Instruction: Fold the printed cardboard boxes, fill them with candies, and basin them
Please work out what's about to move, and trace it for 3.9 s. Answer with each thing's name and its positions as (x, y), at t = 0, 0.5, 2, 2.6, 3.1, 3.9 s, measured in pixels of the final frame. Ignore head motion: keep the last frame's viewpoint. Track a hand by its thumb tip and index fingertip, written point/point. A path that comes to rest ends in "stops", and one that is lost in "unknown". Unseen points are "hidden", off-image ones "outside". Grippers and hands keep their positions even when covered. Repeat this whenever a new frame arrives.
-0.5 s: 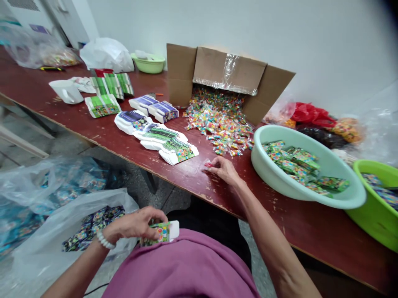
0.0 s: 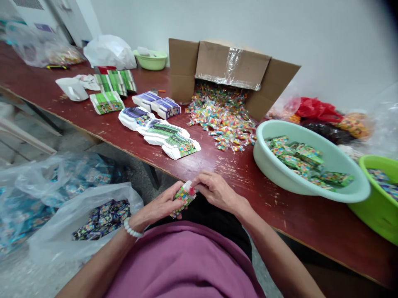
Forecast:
green printed candy box: (184, 146) (184, 146) (184, 146) (184, 146) (181, 147) (183, 192)
left hand: (189, 203)/(192, 195) (179, 176)/(190, 188) (183, 173)/(193, 173) (188, 186)/(188, 180) (176, 178)/(177, 175) (184, 200)/(203, 198)
right hand: (194, 186)/(190, 191) (198, 177)/(199, 171) (183, 206)/(185, 178) (200, 147)/(207, 136) (193, 147)/(198, 148) (190, 169)/(189, 169)

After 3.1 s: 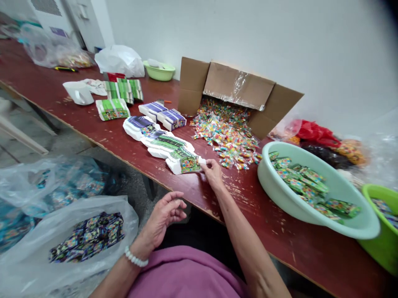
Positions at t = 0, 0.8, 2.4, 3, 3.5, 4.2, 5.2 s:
green printed candy box: (188, 164) (201, 229) (203, 214) (204, 225) (202, 222) (204, 222) (184, 239)
left hand: (182, 199)/(182, 194) (199, 235)/(214, 228) (207, 216)/(205, 211) (204, 215)/(200, 201) (204, 206)/(197, 198) (198, 198)/(209, 215) (185, 234)/(182, 224)
right hand: (200, 163)/(203, 164) (203, 195)/(199, 193) (205, 206)/(207, 211) (208, 201)/(204, 202) (206, 201)/(206, 202) (204, 202)/(204, 203) (223, 171)/(222, 166)

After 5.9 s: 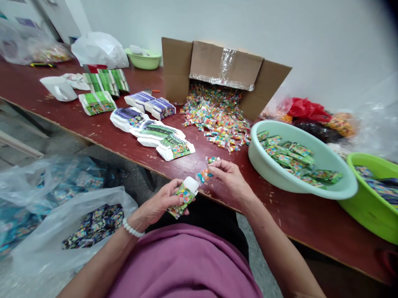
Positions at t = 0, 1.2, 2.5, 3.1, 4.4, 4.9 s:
left hand: (188, 201)/(190, 189) (190, 182)/(197, 190) (187, 180)/(197, 185) (184, 178)/(199, 187) (168, 180)/(169, 178) (156, 166)/(154, 163)
right hand: (208, 168)/(209, 170) (196, 185)/(195, 179) (196, 188)/(188, 188) (188, 191)/(187, 192) (182, 152)/(192, 146) (193, 146)/(197, 150)

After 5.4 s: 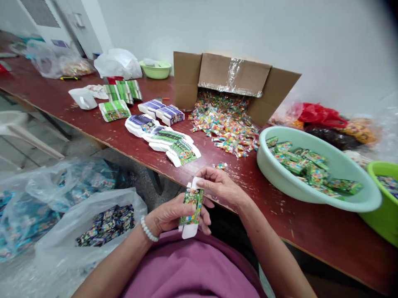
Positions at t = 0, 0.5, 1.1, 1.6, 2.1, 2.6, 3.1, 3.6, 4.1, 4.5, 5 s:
green printed candy box: (192, 207) (196, 210) (202, 210) (201, 208) (203, 202) (197, 175) stops
green printed candy box: hidden hidden hidden hidden (206, 216) (215, 195) (208, 196) (207, 193) (210, 194) (209, 199) (204, 202)
left hand: (196, 211)/(212, 208) (196, 224)/(216, 211) (204, 228)/(222, 219) (214, 226)/(220, 215) (209, 185)/(222, 207) (202, 168)/(199, 162) (217, 212)/(216, 209) (222, 201)/(219, 200) (214, 194)/(202, 173) (212, 197)/(208, 181) (208, 191)/(202, 181)
right hand: (196, 183)/(196, 183) (201, 195)/(199, 180) (206, 196)/(211, 180) (207, 207)/(209, 201) (216, 196)/(220, 194) (221, 185)/(225, 186) (215, 197)/(217, 198) (217, 190)/(216, 185) (217, 186)/(219, 174) (217, 184)/(214, 184) (214, 187)/(216, 188)

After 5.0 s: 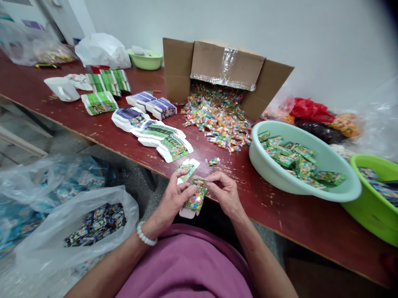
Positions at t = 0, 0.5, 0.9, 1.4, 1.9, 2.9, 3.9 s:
green printed candy box: (195, 199) (193, 197) (194, 200) (192, 200) (192, 201) (171, 200) (181, 204)
left hand: (199, 187)/(193, 177) (194, 180)/(203, 184) (196, 181)/(204, 189) (196, 181)/(202, 187) (193, 179)/(202, 181) (178, 203)/(180, 195) (186, 183)/(194, 188)
right hand: (205, 182)/(206, 184) (200, 185)/(195, 183) (199, 188)/(194, 187) (199, 184)/(196, 185) (196, 192)/(190, 184) (216, 166)/(217, 168) (191, 190)/(188, 189)

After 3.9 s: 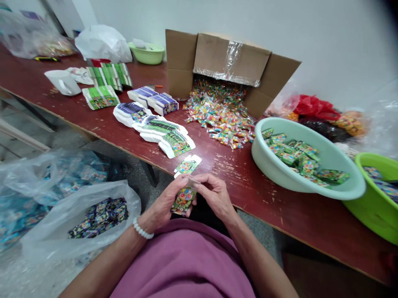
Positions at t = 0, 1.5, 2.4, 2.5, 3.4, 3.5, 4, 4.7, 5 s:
green printed candy box: (187, 166) (187, 164) (195, 193) (193, 191) (188, 196) (188, 194) (187, 187) (191, 183) (192, 188)
green printed candy box: (183, 199) (279, 142) hidden hidden hidden hidden hidden hidden hidden
left hand: (188, 178)/(195, 183) (191, 166)/(183, 158) (200, 207)/(209, 198) (200, 208)/(207, 200) (199, 201)/(201, 206) (199, 207)/(202, 204) (199, 195)/(199, 193) (193, 179)/(190, 167) (193, 179)/(192, 172)
right hand: (193, 184)/(190, 184) (258, 153)/(293, 129) (201, 172)/(197, 171) (200, 174)/(197, 166) (196, 194)/(199, 192) (196, 199)/(197, 194) (194, 180)/(191, 181) (198, 170)/(196, 169) (198, 172)/(198, 167)

